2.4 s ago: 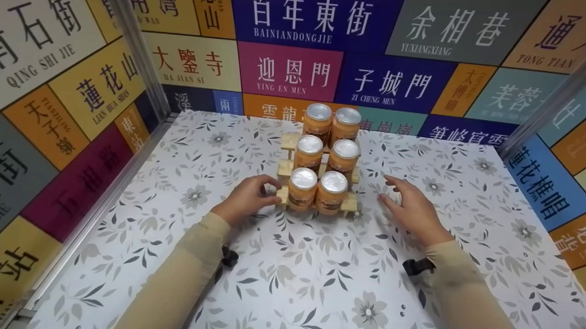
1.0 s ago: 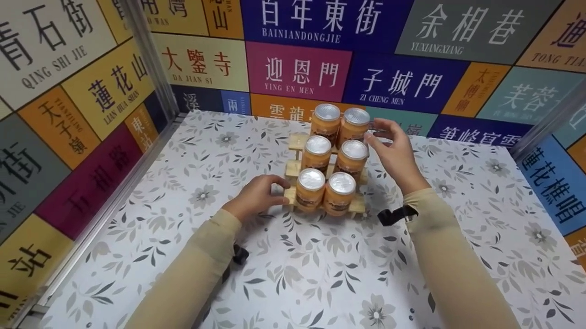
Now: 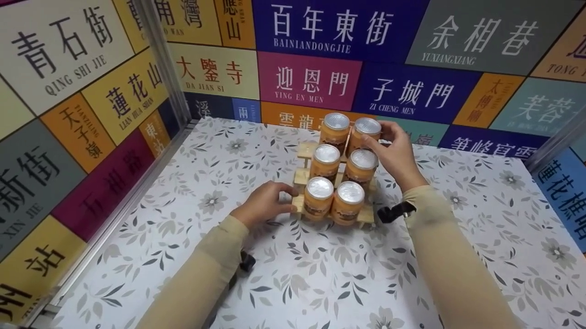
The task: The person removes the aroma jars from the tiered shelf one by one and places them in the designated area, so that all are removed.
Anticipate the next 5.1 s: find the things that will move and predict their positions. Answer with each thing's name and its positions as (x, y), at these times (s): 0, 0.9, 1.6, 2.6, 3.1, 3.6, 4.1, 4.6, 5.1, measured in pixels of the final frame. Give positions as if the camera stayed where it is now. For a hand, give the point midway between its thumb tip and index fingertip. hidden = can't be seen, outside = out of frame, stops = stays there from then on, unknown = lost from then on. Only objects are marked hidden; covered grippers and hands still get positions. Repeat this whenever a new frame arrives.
orange jar with silver lid: (364, 134) (397, 151) (400, 175) (395, 187) (396, 187) (390, 192) stops
right hand: (374, 124) (412, 136) (412, 163) (408, 176) (409, 174) (409, 166) (396, 157) (384, 149) (367, 140)

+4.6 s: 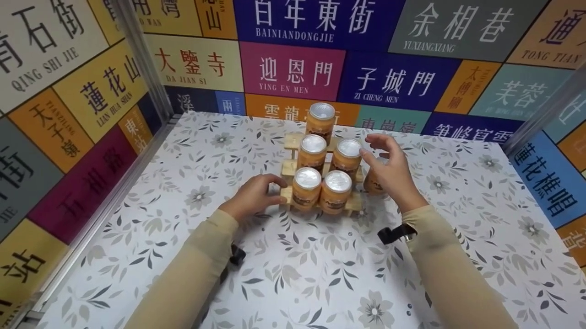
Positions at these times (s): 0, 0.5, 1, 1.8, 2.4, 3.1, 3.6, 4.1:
orange jar with silver lid: (320, 120) (320, 120) (320, 120) (320, 120) (330, 121) (371, 127) (386, 137) (410, 147)
right hand: (370, 137) (353, 129) (340, 117) (328, 111) (340, 112) (381, 115) (399, 124) (423, 133)

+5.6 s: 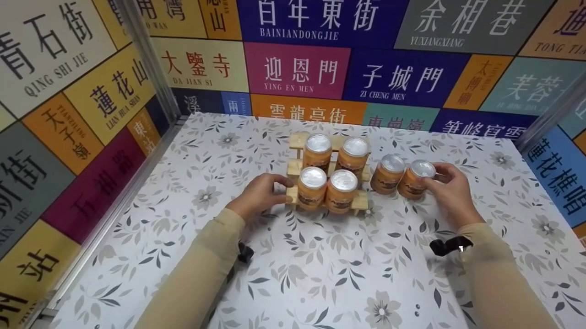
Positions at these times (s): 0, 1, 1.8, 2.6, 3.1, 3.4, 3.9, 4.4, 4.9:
orange jar with silver lid: (353, 154) (353, 154) (353, 154) (353, 155) (353, 154) (355, 155) (372, 159) (400, 163) (440, 161)
right hand: (428, 167) (421, 155) (386, 152) (366, 146) (362, 145) (363, 145) (380, 147) (410, 148) (451, 147)

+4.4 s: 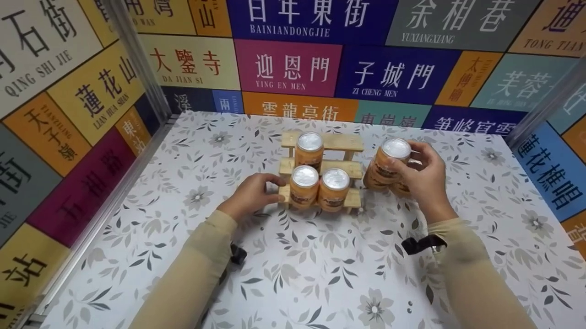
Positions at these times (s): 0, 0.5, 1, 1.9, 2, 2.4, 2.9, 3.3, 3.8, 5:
orange jar with silver lid: (391, 161) (430, 158) (450, 162) (442, 176) (441, 178) (434, 182) stops
right hand: (402, 146) (442, 144) (464, 148) (455, 162) (453, 164) (447, 169) (456, 158) (448, 154) (401, 163) (347, 151)

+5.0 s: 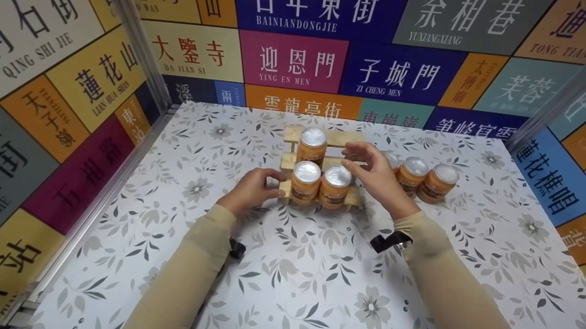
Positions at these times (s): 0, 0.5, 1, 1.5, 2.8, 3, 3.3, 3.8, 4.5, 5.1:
orange jar with silver lid: (312, 145) (312, 145) (312, 145) (312, 145) (343, 143) (356, 144) (370, 153) (388, 168) (388, 187) (384, 193)
right hand: (351, 148) (337, 141) (327, 139) (322, 137) (353, 130) (367, 133) (381, 140) (398, 156) (398, 176) (393, 182)

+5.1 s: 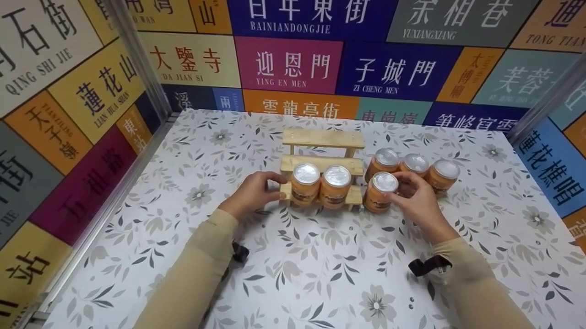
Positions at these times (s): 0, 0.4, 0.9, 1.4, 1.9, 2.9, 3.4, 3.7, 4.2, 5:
orange jar with silver lid: (334, 187) (334, 187) (334, 187) (334, 187) (334, 187) (335, 187) (343, 186) (354, 184) (374, 182) (409, 182)
right hand: (393, 180) (393, 177) (387, 170) (365, 173) (349, 172) (343, 175) (352, 172) (364, 170) (382, 168) (420, 169)

